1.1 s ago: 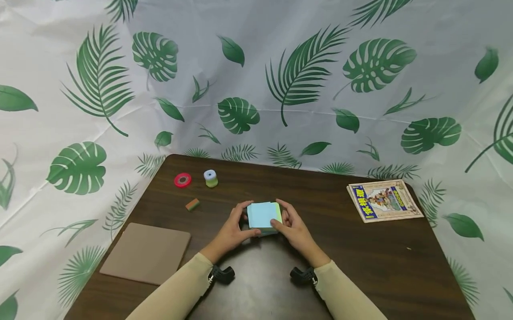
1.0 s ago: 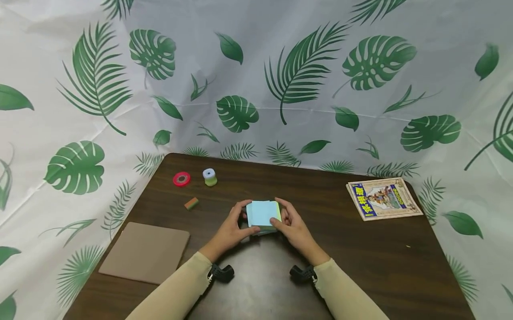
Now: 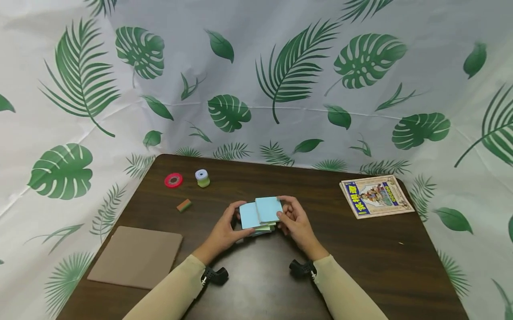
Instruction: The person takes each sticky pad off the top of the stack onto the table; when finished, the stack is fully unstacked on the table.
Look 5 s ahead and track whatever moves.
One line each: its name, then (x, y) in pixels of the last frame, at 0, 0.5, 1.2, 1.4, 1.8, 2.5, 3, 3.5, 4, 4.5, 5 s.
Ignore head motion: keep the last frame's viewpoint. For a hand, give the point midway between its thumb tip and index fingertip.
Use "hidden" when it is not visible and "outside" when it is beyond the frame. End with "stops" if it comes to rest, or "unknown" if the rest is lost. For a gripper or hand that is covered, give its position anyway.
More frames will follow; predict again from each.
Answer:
light blue sticky pad: (269, 209) (285, 194) (275, 195) stops
light blue sticky pad: (250, 215) (250, 215) (250, 215) (250, 215) (250, 215) (258, 214) (264, 212) (278, 201) (300, 192) stops
right hand: (280, 206) (295, 195) (286, 199) (286, 200) (272, 207) (267, 211) (273, 208) (286, 203) (307, 193) (305, 195) (301, 197)

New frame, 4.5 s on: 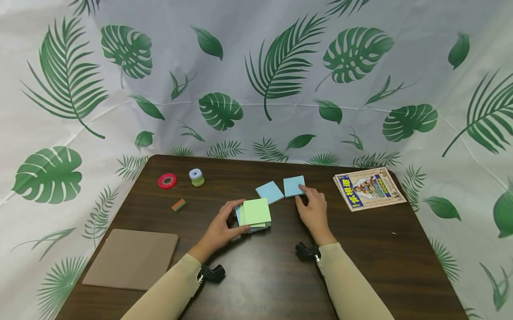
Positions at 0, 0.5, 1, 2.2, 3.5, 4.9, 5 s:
light green sticky pad: (256, 211) (256, 211) (256, 211) (267, 204) (315, 191) stops
right hand: (300, 191) (296, 192) (276, 201) (277, 200) (319, 195) (263, 212) (262, 213)

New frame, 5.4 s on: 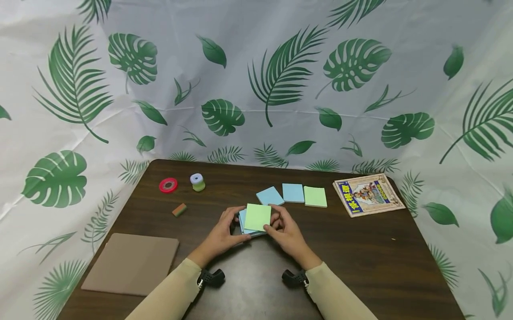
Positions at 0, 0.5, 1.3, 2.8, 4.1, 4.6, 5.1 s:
light green sticky pad: (258, 217) (274, 211) (282, 219) stops
light blue sticky pad: (244, 221) (244, 221) (244, 221) (257, 217) (305, 214) stops
right hand: (268, 215) (287, 208) (291, 217) (267, 217) (313, 216) (311, 214) (294, 214)

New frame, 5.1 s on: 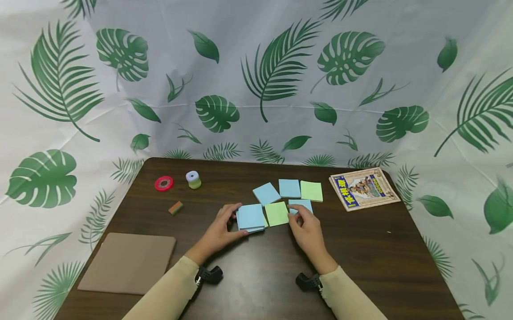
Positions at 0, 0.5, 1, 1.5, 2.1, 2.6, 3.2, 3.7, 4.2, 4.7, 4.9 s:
light blue sticky pad: (251, 216) (251, 216) (252, 217) (260, 219) (309, 208) (322, 212) (324, 214) stops
right hand: (290, 210) (266, 211) (262, 214) (267, 215) (316, 198) (327, 201) (331, 203) (313, 197) (271, 213) (263, 218) (262, 219)

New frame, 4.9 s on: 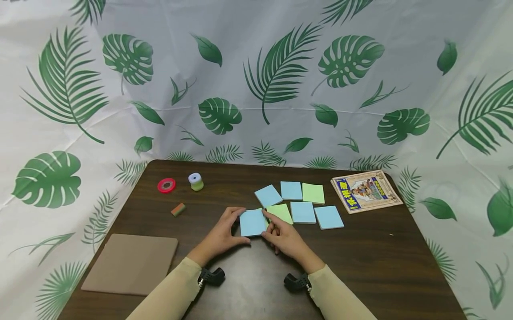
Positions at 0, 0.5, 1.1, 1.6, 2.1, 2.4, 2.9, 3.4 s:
light blue sticky pad: (253, 222) (254, 223) (257, 228) (262, 238) (269, 253) stops
right hand: (263, 221) (265, 222) (264, 225) (267, 226) (265, 241) (266, 242) (266, 225) (266, 220)

